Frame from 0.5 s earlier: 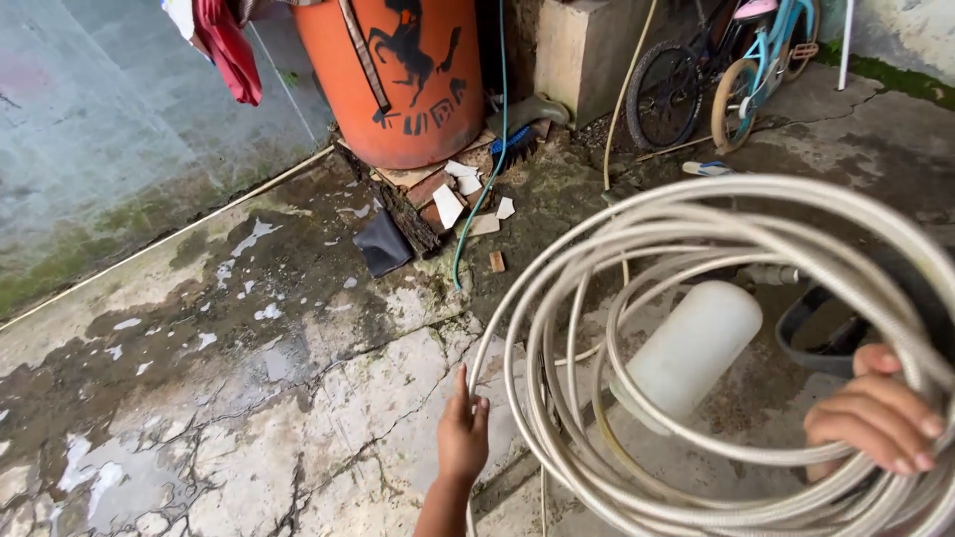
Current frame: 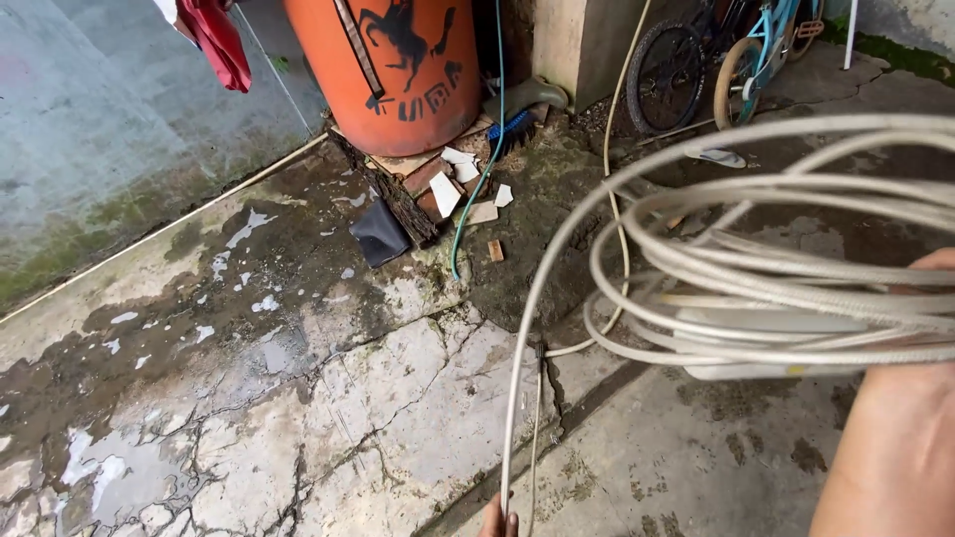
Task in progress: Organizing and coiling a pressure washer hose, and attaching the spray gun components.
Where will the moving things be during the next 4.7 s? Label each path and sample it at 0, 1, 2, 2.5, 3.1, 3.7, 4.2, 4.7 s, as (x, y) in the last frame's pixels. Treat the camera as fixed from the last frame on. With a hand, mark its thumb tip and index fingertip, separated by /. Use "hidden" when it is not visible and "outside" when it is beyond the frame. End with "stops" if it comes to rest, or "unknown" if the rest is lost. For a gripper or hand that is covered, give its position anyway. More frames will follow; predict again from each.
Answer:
coiled beige pressure washer hose: (776, 268) (841, 356) (906, 299) outside (950, 312) (883, 322) (751, 302) (693, 278)
black spray gun with white foam bottle: (791, 346) outside outside outside outside outside (835, 361) (732, 333)
left hand: (513, 509)/(511, 490) (630, 319)/(632, 302) (683, 373)/(676, 372) (591, 299)/(582, 318) (738, 290)/(761, 296) (735, 402)/(737, 409) (715, 316)/(727, 279) (695, 273)/(685, 266)
right hand: outside (911, 342)/(885, 339) outside (915, 350)/(928, 342) outside outside (880, 349)/(846, 337) (788, 357)/(740, 358)

